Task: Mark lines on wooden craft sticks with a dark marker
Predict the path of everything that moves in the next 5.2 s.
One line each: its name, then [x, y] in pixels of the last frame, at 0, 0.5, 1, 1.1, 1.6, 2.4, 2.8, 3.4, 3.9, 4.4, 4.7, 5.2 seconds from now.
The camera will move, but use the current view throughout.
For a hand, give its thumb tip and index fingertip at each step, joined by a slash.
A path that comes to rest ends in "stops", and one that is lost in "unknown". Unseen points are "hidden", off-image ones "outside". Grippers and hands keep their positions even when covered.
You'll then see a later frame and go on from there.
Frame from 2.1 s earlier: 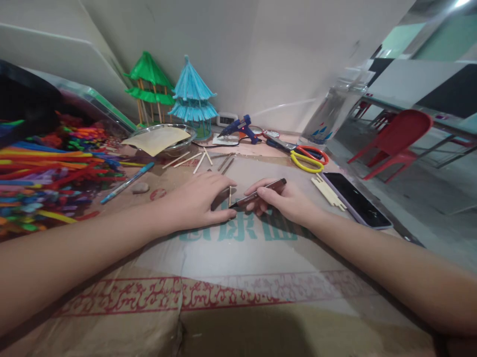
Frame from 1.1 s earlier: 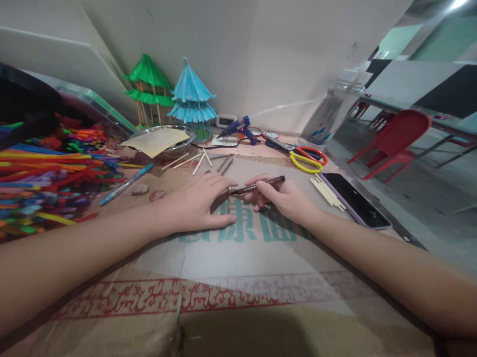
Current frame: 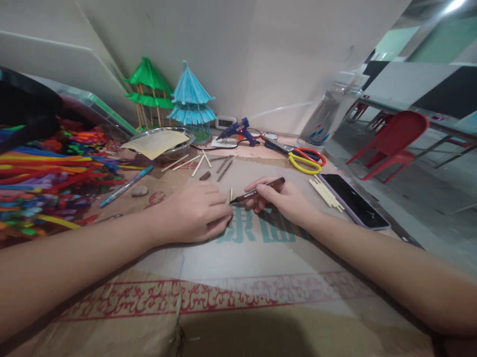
right hand: [253, 186]/[246, 194] [253, 182]/[247, 185] [253, 181]/[246, 181] [254, 181]/[246, 182] [254, 182]/[247, 186] [255, 182]/[247, 184] [254, 184]/[247, 189] [253, 184]/[247, 187] [254, 181]/[247, 182] [254, 181]/[246, 183] [253, 185]/[247, 190] [253, 182]/[245, 184]

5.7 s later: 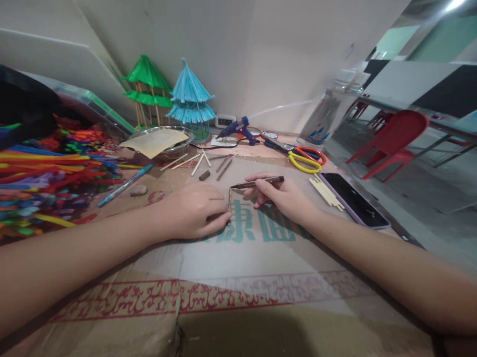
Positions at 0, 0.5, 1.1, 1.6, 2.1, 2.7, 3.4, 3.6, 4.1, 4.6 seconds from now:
thin wooden craft stick: [230, 201] [229, 202] [229, 201] [229, 202] [229, 202] [229, 201] [230, 202] [230, 202] [230, 202] [232, 212]
left hand: [231, 215]/[221, 217] [230, 215]/[221, 218] [230, 214]/[218, 218] [231, 214]/[219, 217] [231, 215]/[219, 217] [231, 215]/[221, 218] [231, 216]/[222, 218] [231, 216]/[223, 217] [230, 213]/[228, 213] [226, 196]/[232, 193]
right hand: [253, 181]/[244, 181] [252, 186]/[246, 192] [252, 184]/[246, 190] [252, 184]/[245, 188] [252, 181]/[246, 182] [251, 180]/[244, 180] [252, 180]/[245, 181] [251, 181]/[245, 181] [253, 181]/[245, 184] [253, 184]/[247, 188]

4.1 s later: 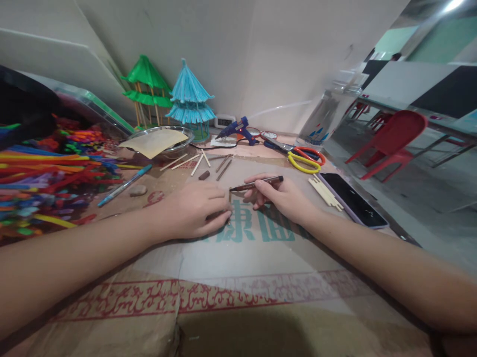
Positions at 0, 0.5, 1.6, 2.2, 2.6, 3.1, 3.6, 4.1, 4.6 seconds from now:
dark brown marker: [256, 184] [257, 189] [258, 192] [259, 188] [259, 195] [259, 200] [260, 194] [258, 195] [257, 201]
thin wooden craft stick: [230, 202] [231, 212] stops
left hand: [230, 213]/[227, 213] [225, 196]/[232, 193] [234, 225]/[236, 196] [235, 229]/[239, 195] [235, 228]/[239, 198] [234, 229]/[239, 199] [226, 204]/[241, 198] stops
right hand: [252, 181]/[244, 184] [253, 184]/[246, 188] [253, 186]/[246, 194] [256, 182]/[249, 189] [252, 189]/[247, 197] [252, 193]/[247, 202] [254, 188]/[248, 197] [253, 189]/[247, 198] [252, 196]/[246, 205]

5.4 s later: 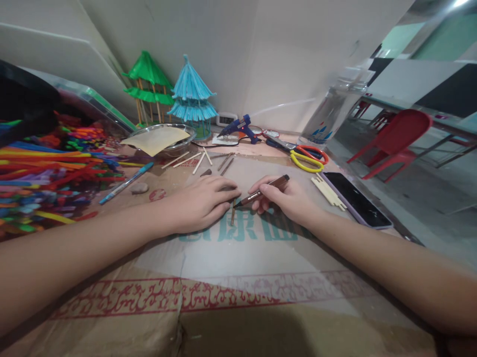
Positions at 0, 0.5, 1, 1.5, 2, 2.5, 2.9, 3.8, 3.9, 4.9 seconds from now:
dark brown marker: [262, 192] [260, 198] [260, 200] [259, 201] [270, 178] [268, 177] [268, 178] [274, 171] [272, 172] [268, 178]
thin wooden craft stick: [233, 210] [232, 210] [232, 210] [231, 209] [230, 195] [226, 183] [223, 174] stops
thin wooden craft stick: [208, 157] [208, 157] [208, 157] [208, 157] [208, 157] [208, 157] [208, 159] [248, 210] [245, 210] [243, 208]
left hand: [230, 204]/[244, 196] [229, 203]/[241, 196] [230, 203]/[240, 197] [229, 203]/[241, 197] [230, 200]/[228, 197] [220, 180]/[226, 162] [206, 167]/[212, 165] [237, 211]/[238, 210] [240, 215]/[243, 211] [236, 218]/[244, 212]
right hand: [256, 186]/[250, 195] [254, 192]/[249, 200] [254, 192]/[248, 202] [254, 194]/[248, 205] [266, 170]/[258, 177] [265, 170]/[257, 177] [264, 171]/[256, 178] [272, 162]/[263, 169] [271, 165]/[261, 171] [264, 171]/[256, 177]

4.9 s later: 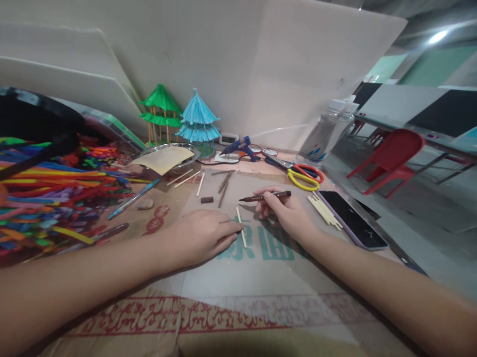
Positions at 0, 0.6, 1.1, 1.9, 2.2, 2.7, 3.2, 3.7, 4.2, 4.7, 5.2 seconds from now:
right hand: [262, 191]/[254, 196] [260, 193]/[256, 199] [258, 193]/[254, 198] [259, 192]/[255, 198] [259, 193]/[255, 200] [259, 193]/[256, 201] [259, 196]/[256, 205] [258, 191]/[255, 198] stops

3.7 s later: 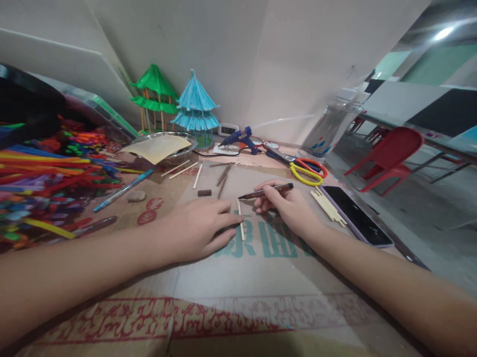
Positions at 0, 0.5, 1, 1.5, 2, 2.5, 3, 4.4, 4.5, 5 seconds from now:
right hand: [261, 184]/[257, 191] [261, 186]/[257, 194] [261, 184]/[257, 190] [261, 184]/[257, 191] [262, 184]/[258, 192] [261, 187]/[259, 198] [262, 186]/[258, 196] [261, 189]/[258, 201] stops

